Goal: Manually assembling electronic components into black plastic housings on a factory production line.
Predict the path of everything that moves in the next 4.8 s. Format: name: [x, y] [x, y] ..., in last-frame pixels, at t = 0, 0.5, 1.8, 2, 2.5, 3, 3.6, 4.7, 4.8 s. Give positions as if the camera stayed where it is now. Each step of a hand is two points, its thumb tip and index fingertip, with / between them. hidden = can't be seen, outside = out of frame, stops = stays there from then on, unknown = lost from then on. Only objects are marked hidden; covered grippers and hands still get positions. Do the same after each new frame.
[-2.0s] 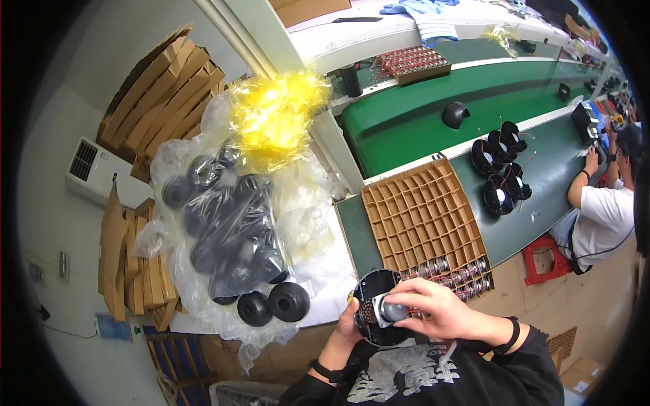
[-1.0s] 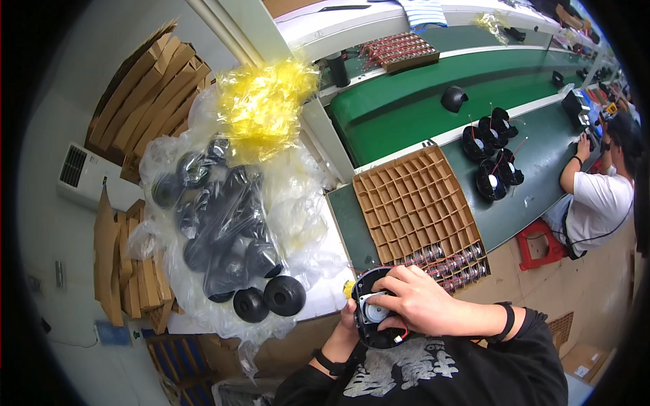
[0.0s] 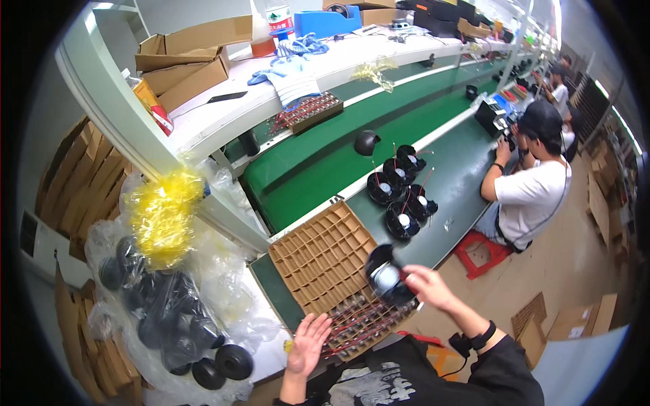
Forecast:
black housing half with grille: [389, 275] [444, 183] [427, 194] stops
small speaker with red wire: [386, 277] [443, 185] [424, 199] stops
black housing half with grille: [235, 361] [235, 361] [265, 358] [274, 368] [272, 371] [278, 371] [281, 369] [261, 346] [258, 350]
plain black housing half: [235, 363] [235, 363] [266, 366] [274, 377] [274, 383] [278, 383] [281, 382] [270, 359] [267, 364]
strip of clear yellowish tape: hidden hidden [261, 346] [278, 358] [277, 362] [283, 361] [288, 362] [274, 269] [208, 215]
left hand: [296, 341]/[312, 313] [267, 359]/[266, 353] [248, 370]/[234, 359] [263, 394]/[252, 372] [287, 396]/[264, 386] [294, 402]/[266, 391] [300, 398]/[270, 390] [250, 349]/[237, 338] [245, 358]/[229, 345]
right hand: [407, 279]/[403, 270] [452, 187]/[448, 191] [364, 307]/[354, 292] [302, 378]/[283, 349] [302, 375]/[297, 365] [307, 352]/[310, 344] [304, 375]/[320, 370] [272, 278]/[295, 282] [215, 226]/[240, 228]

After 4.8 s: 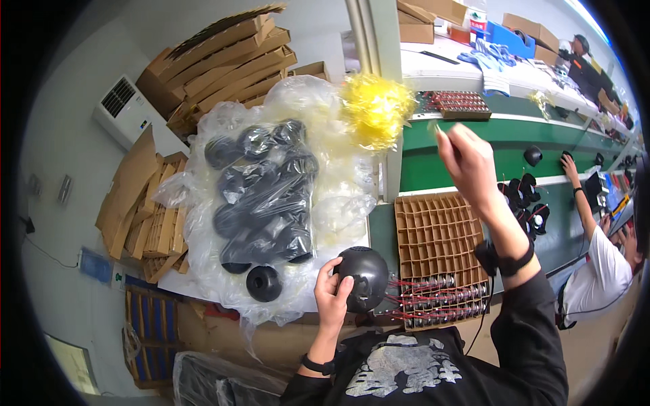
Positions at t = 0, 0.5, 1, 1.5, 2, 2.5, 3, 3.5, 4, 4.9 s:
black housing half with grille: [361, 275] [348, 277] [355, 271] [346, 259] [354, 258] [353, 261] [358, 269] [368, 271] [404, 297] [446, 240]
plain black housing half: [360, 293] [310, 303] [322, 282] [333, 263] [318, 256] [321, 269] [329, 278] [348, 291] [425, 272] [391, 271]
strip of clear yellowish tape: [433, 128] [380, 126] hidden hidden hidden hidden hidden hidden hidden hidden
strip of clear yellowish tape: hidden hidden hidden [370, 277] [367, 286] [387, 120] [425, 120] hidden hidden hidden
left hand: [350, 276]/[338, 258] [336, 286]/[322, 265] [346, 281]/[331, 258] [358, 279]/[334, 259] [361, 269]/[343, 253] [327, 262]/[326, 247] [330, 277]/[329, 259] [340, 279]/[341, 260] [367, 277]/[384, 268] [348, 266]/[359, 271]
right hand: [437, 138]/[451, 151] [377, 132]/[390, 136] [369, 288]/[372, 268] [373, 279]/[378, 272] [371, 301]/[374, 294] [393, 121]/[402, 121] [428, 123]/[430, 113] [461, 125]/[467, 114] [422, 316]/[400, 262] [434, 257]/[447, 230]

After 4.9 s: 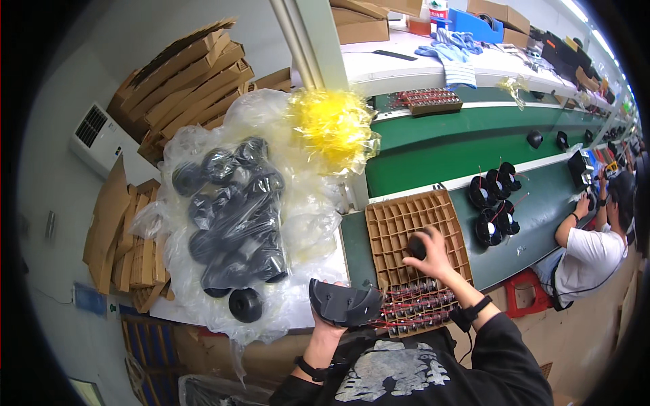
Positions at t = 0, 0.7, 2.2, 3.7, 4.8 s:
black housing half with grille: [419, 245] [424, 248] [424, 248] [377, 332] [363, 315]
plain black housing half: [345, 302] [232, 317] [440, 150] [459, 151] [459, 151]
left hand: [318, 286]/[329, 291] [227, 314]/[232, 300] [348, 297]/[358, 293] [360, 325]/[392, 306] [339, 306]/[372, 291]
right hand: [407, 264]/[418, 235] [357, 180]/[365, 163] [435, 160]/[448, 143] [404, 316]/[404, 326] [463, 271]/[451, 261]

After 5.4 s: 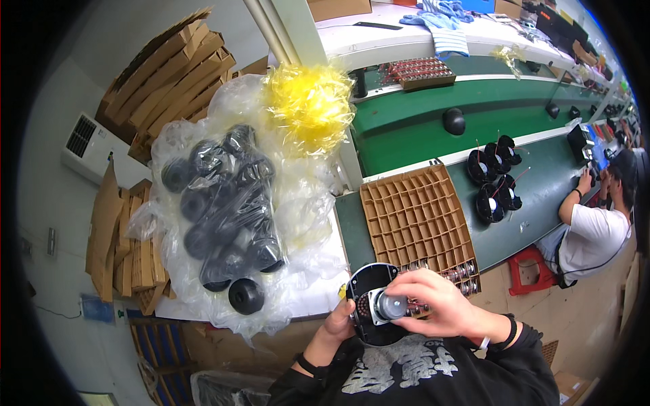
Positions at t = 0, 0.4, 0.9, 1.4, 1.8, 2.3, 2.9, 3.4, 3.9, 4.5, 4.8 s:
black housing half with grille: [378, 304] [381, 310] [383, 311] [382, 312] [380, 313] [389, 312] [502, 242] [539, 149] [513, 155] stops
small speaker with red wire: [389, 306] [375, 311] [376, 312] [376, 314] [372, 315] [384, 312] [472, 253] [533, 161] hidden hidden hidden
black housing half with grille: [246, 295] [246, 295] [246, 295] [246, 295] [246, 295] [246, 295] [246, 295] [246, 295] [246, 295] [243, 295] [226, 301]
plain black housing half: [246, 297] [246, 297] [246, 297] [246, 297] [246, 297] [246, 297] [246, 297] [246, 297] [246, 297] [244, 297] [226, 304]
left hand: [349, 301]/[377, 286] [350, 307]/[381, 290] [351, 305]/[383, 292] [350, 307]/[383, 291] [348, 307]/[382, 292] [367, 299]/[403, 284] [398, 274]/[420, 267] [296, 294]/[313, 282] [273, 327]/[270, 324] [252, 292]/[240, 289] [224, 301]/[216, 301]
right hand: [402, 319]/[391, 290] [390, 325]/[374, 303] [388, 326]/[378, 302] [387, 331]/[378, 306] [384, 332]/[376, 306] [425, 296]/[413, 273] [501, 241]/[498, 236] [538, 173]/[537, 175] [536, 168]/[533, 165] [521, 207]/[519, 202] [443, 241]/[443, 238]

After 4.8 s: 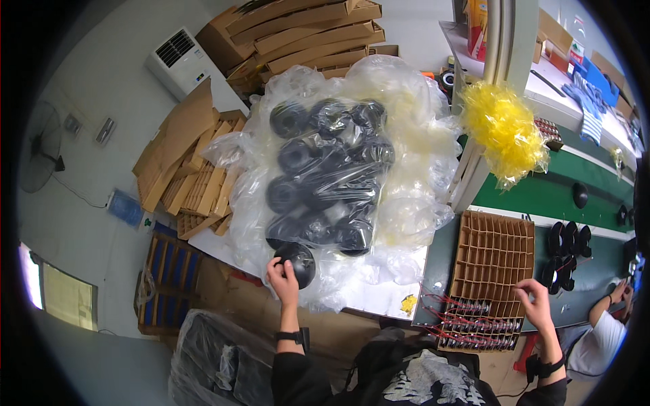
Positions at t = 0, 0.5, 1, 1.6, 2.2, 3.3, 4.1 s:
black housing half with grille: [295, 265] [396, 290] [453, 291] [452, 282] [439, 279] [449, 302] [548, 239]
plain black housing half: [295, 268] [401, 303] [462, 307] [457, 307] [430, 319] [457, 339] [515, 323]
strip of clear yellowish tape: hidden [400, 282] [453, 293] [452, 292] [454, 309] [539, 182] hidden
left hand: [288, 263]/[278, 259] [363, 286]/[357, 267] [439, 277]/[433, 258] [448, 270]/[440, 254] [423, 290]/[407, 249] [420, 314]/[419, 267] [465, 292]/[469, 310]
right hand: [519, 292]/[519, 289] [410, 321]/[428, 298] [448, 317]/[458, 314] [451, 311]/[463, 309] [468, 303]/[474, 317] [528, 227]/[546, 202] [569, 239]/[554, 227]

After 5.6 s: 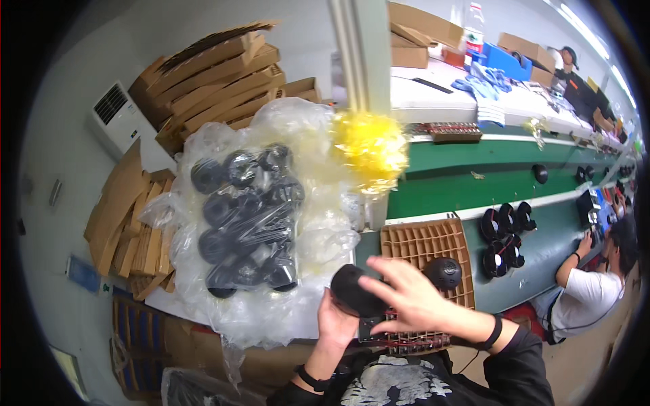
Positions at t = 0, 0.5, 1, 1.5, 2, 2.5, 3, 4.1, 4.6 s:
black housing half with grille: [443, 274] [443, 274] [443, 274] [434, 272] [388, 315] [336, 314] hidden [373, 324] [379, 333]
plain black housing half: [357, 291] [470, 173] [415, 158] [415, 158] [415, 158] [380, 171] hidden [480, 178] [480, 178]
left hand: [328, 288]/[345, 274] [364, 304]/[371, 298] [352, 312]/[360, 306] [384, 310]/[387, 303] [377, 315]/[389, 282] [338, 291]/[350, 273] [319, 286]/[328, 275] [366, 323]/[369, 311] [356, 333]/[381, 311]
right hand: [376, 329]/[364, 279] [451, 202]/[465, 182] [450, 227]/[456, 205] [438, 285]/[442, 259] [412, 293]/[392, 322] [379, 188]/[384, 178] [387, 181]/[392, 175] [426, 314]/[428, 309] [445, 308]/[450, 305]

